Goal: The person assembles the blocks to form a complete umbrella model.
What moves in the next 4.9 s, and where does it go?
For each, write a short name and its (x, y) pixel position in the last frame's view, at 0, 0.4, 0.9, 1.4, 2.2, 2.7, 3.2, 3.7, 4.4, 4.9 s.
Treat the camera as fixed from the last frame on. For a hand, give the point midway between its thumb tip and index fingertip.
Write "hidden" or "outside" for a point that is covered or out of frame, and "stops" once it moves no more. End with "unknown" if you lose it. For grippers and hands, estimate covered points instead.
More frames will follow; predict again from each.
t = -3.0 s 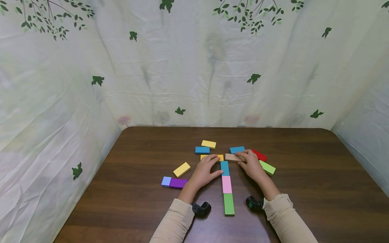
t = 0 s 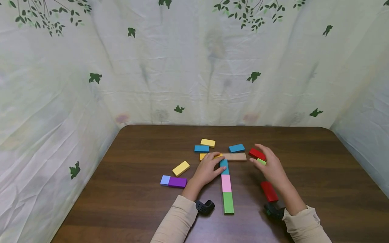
light green block: (261, 162) (261, 162) (264, 165) (264, 166) (261, 169) (260, 170) (260, 169) (261, 162) (257, 157) (253, 155)
red block: (257, 154) (257, 154) (257, 154) (257, 154) (257, 154) (257, 154) (257, 154) (259, 151) (259, 145) (258, 144)
right hand: (246, 152) (258, 159) (262, 163) (262, 165) (258, 168) (254, 168) (254, 168) (256, 161) (251, 156) (247, 154)

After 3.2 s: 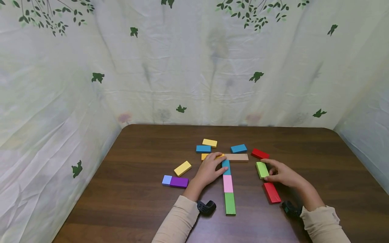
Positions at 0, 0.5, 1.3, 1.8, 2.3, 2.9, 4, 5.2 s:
light green block: (263, 170) (264, 163) (259, 158) (255, 155) (253, 154) stops
red block: (260, 155) (262, 152) (261, 146) stops
right hand: (257, 168) (258, 162) (253, 157) (250, 154) (247, 153) (245, 153) (248, 148) (259, 146)

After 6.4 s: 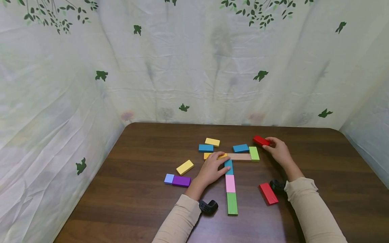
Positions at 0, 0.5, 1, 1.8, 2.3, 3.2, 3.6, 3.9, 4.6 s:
red block: (261, 141) (257, 139) (253, 138) (249, 139) (249, 139) (248, 140) stops
right hand: (259, 143) (254, 140) (250, 140) (247, 140) (246, 141) (247, 141) (247, 140) (244, 139) (236, 143)

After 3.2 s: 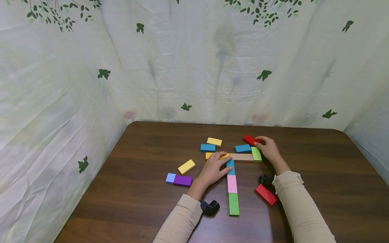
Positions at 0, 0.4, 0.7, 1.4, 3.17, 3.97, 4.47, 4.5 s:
blue block: (243, 148) (243, 148) (243, 148) (243, 148) (239, 147) (238, 142) stops
right hand: (249, 141) (249, 140) (246, 139) (238, 143) (232, 146) (231, 142) (232, 138) (232, 138)

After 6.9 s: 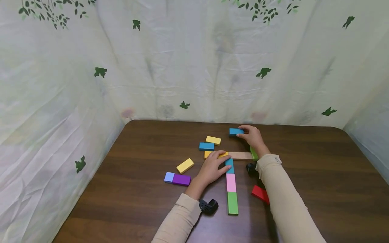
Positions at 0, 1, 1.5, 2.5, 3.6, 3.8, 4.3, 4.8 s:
right hand: (232, 131) (231, 133) (232, 132) (238, 125) (244, 140) (244, 143) (244, 147) unknown

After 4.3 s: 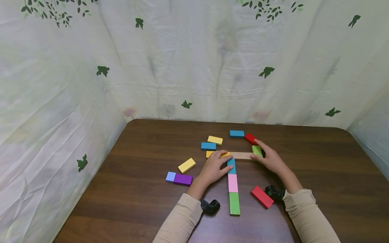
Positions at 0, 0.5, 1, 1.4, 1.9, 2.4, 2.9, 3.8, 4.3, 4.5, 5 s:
yellow block: (187, 165) (187, 165) (187, 165) (187, 165) (187, 165) (187, 165) (187, 165) (190, 163) (190, 164) (190, 163) (195, 157)

